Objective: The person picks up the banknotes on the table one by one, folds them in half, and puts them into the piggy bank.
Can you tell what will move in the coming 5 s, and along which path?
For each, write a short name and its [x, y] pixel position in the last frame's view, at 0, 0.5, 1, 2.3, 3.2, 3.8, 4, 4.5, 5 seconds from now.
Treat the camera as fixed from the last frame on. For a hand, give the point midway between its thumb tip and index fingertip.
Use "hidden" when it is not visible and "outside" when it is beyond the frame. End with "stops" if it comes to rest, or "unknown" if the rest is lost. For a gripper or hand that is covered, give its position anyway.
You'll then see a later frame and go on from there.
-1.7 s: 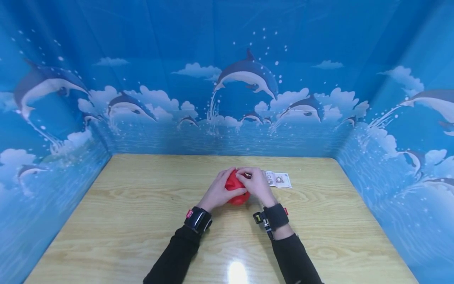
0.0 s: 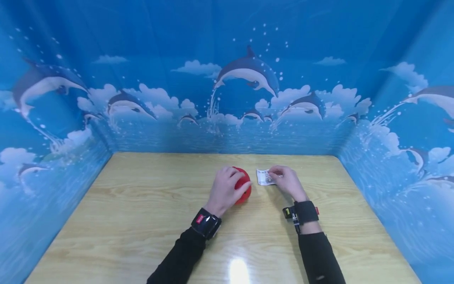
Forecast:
pale paper banknote: [268, 177] [270, 178] [274, 178] [269, 188] [274, 196] [271, 191] stops
left hand: [247, 181] [257, 186] [267, 193] [273, 203] [273, 200] [266, 190] [264, 189] [262, 186] [263, 185]
right hand: [268, 173] [271, 176] [270, 182] [274, 183] [273, 186] [268, 178] stops

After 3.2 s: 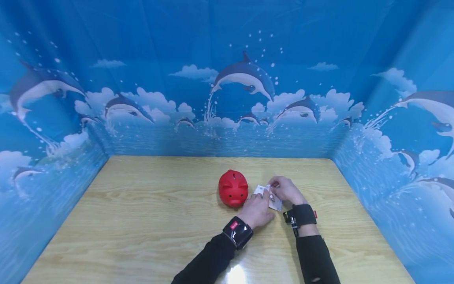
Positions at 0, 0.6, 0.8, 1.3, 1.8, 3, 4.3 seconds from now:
pale paper banknote: [270, 196] [266, 191] [266, 190] [264, 187] [266, 188] [262, 184] [260, 183]
left hand: [270, 202] [263, 193] [261, 191] [259, 188] [259, 187] stops
right hand: [269, 188] [265, 181] [264, 180] [264, 183] [266, 181] [264, 180] [262, 176]

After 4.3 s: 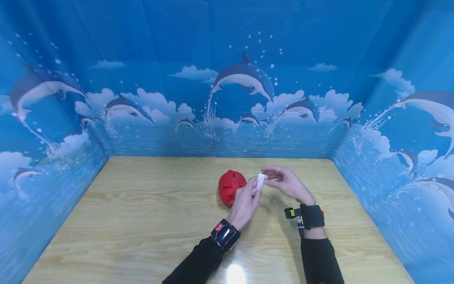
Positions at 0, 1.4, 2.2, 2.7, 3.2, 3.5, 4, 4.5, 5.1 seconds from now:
left hand: [260, 184] [261, 182] [261, 181] [261, 182] [262, 184] [262, 184] [259, 183] [256, 190] [250, 186]
right hand: [262, 177] [269, 173] [267, 175] [265, 176] [264, 175] [264, 176] [261, 178] [259, 174] [254, 172]

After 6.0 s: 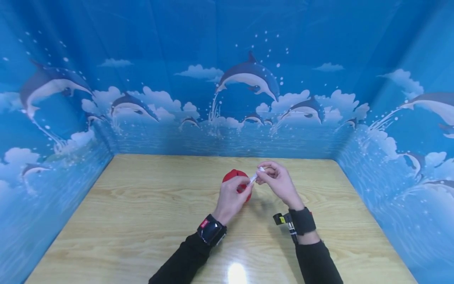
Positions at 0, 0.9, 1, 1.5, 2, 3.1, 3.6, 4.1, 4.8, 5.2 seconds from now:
pale paper banknote: [256, 176] [251, 170] [251, 170] [250, 169] [248, 169] [243, 168] [241, 168] [240, 169] [238, 169] hidden
left hand: [252, 183] [247, 179] [247, 179] [246, 178] [241, 177] [241, 182] [240, 181] stops
right hand: [256, 170] [249, 169] [247, 170] [244, 172] [245, 169] [238, 170] [236, 173] [236, 177] [235, 170] [236, 168]

